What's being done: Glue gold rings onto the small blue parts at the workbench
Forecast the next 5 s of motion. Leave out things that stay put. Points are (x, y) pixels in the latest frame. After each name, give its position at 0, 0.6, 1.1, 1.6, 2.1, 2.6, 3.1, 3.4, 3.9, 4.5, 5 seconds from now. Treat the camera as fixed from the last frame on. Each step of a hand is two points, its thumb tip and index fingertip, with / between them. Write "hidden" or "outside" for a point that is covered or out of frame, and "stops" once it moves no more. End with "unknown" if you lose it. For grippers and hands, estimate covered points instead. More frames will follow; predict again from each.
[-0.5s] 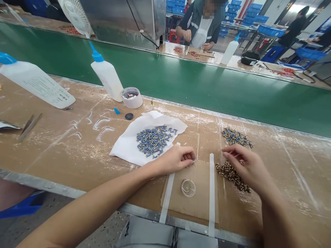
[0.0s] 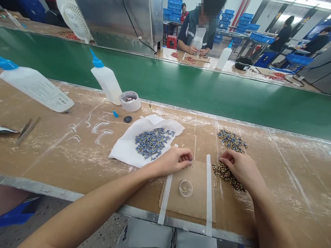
small gold ring: hidden (207, 152) (195, 154) (193, 156) (192, 161) (191, 164) (195, 158) (196, 158) (193, 162) (194, 160) (195, 159)
left hand: (190, 164)/(191, 164) (191, 163)/(192, 163) (189, 159)/(191, 160) (190, 159)/(189, 161) (186, 161)/(187, 165) (186, 165)/(185, 169) (190, 160)/(191, 162) (191, 161)/(189, 165) (187, 164)/(187, 168) (190, 164)/(188, 165) (192, 162)/(188, 165)
right hand: (221, 158)/(223, 162) (209, 156)/(208, 153) (197, 157)/(197, 156) (194, 159)/(194, 159) (192, 163)/(195, 167) (194, 165)/(196, 171) (196, 160)/(196, 162) (196, 161)/(196, 161) (195, 164)/(196, 169) (195, 162)/(193, 165) (197, 161)/(194, 162)

